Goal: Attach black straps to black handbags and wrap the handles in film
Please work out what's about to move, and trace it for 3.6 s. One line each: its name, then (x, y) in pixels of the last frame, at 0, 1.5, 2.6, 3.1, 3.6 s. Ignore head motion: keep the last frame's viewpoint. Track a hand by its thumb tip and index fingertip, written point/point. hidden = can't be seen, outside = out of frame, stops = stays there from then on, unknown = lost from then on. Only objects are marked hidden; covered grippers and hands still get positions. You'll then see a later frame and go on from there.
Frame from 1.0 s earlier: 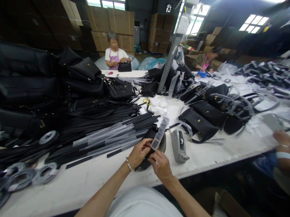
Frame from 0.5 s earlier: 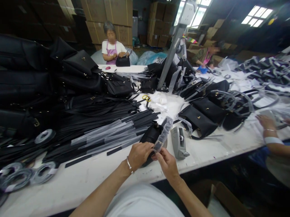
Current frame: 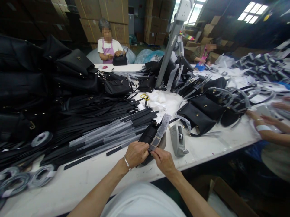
black handbag with film-wrapped handle: (153, 139) (151, 143) (151, 143) (159, 146) (150, 147)
left hand: (145, 149)/(145, 152) (142, 156)/(143, 149) (145, 159)/(140, 143) (157, 169)/(158, 156) (147, 166)/(147, 153)
right hand: (153, 153)/(151, 155) (175, 125)/(172, 127) (160, 143)/(160, 140) (167, 143)/(165, 145) (155, 146)/(155, 143)

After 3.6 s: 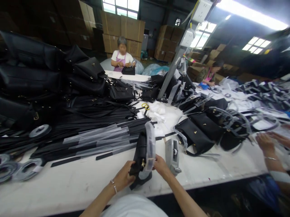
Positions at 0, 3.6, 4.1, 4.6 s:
black handbag with film-wrapped handle: (142, 158) (136, 150) stops
short clear plastic film sleeve: hidden (159, 130) (155, 162) (148, 180)
right hand: (147, 158)/(147, 154) (161, 132)/(161, 137) (156, 160)/(156, 156) (150, 184)/(150, 172)

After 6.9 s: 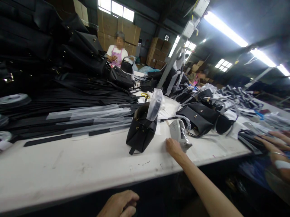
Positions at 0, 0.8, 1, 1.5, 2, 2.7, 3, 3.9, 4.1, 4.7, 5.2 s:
black handbag with film-wrapped handle: (142, 130) (142, 130) (142, 130) (142, 130) (141, 129) (142, 128) (142, 128) (142, 129) (143, 129) (143, 126) (143, 124)
short clear plastic film sleeve: (165, 145) (140, 181) (138, 181) (125, 173) (106, 184) (117, 181) (116, 182) (120, 178) (129, 160) (133, 150) (134, 144)
right hand: (169, 144)/(167, 145) (149, 187)/(145, 166) (143, 176)/(141, 175) (136, 155)/(136, 158) (132, 155)/(133, 156) (132, 158)/(133, 162) (132, 158)/(133, 159) (142, 153)/(137, 152) (145, 151)/(141, 151) (138, 147)/(136, 149) (142, 135)/(140, 139)

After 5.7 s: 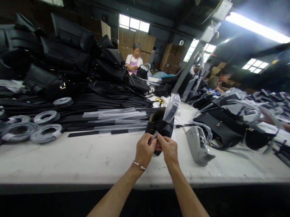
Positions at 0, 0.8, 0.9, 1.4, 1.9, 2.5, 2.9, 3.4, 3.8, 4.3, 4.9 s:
short clear plastic film sleeve: (153, 139) (155, 143) (155, 145) (154, 153) (157, 144) (159, 147) (157, 147) (156, 145) (154, 145) (153, 154) (155, 152)
small piece of clear tape: hidden hidden hidden hidden (217, 145) (211, 152) (207, 162) (158, 142) (156, 141) hidden hidden
left hand: (154, 139)/(154, 142) (153, 151)/(157, 145) (150, 157)/(154, 156) (157, 138)/(156, 144) (161, 138)/(158, 144) (163, 143)/(160, 149) (160, 143)/(157, 150) (159, 144)/(157, 151) (155, 144)/(154, 152) (156, 144)/(158, 153) (156, 144)/(155, 155)
right hand: (157, 133)/(157, 140) (159, 133)/(159, 140) (159, 133)/(159, 140) (160, 134)/(162, 144) (218, 145)/(216, 147) (214, 146)/(214, 150) (204, 160)/(206, 165) (158, 142)/(162, 149) (158, 142)/(160, 149) (157, 145)/(158, 148) (161, 147)/(154, 148)

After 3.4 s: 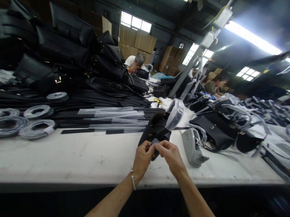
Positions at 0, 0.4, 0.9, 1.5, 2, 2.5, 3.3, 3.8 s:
short clear plastic film sleeve: (153, 145) (151, 146) (150, 155) (152, 153) (152, 149) (151, 148) (153, 150) (148, 158)
left hand: (156, 144)/(153, 152) (152, 144)/(151, 152) (153, 145)/(154, 154) (153, 145)/(152, 156) (153, 149)/(154, 147) (151, 147)/(153, 147) (151, 150)/(154, 148) (151, 148)/(150, 153)
right hand: (156, 143)/(159, 150) (155, 143)/(157, 149) (154, 146)/(155, 148) (158, 148)/(151, 148) (162, 148)/(162, 147) (158, 146)/(158, 152) (156, 147)/(156, 154) (154, 148)/(155, 153)

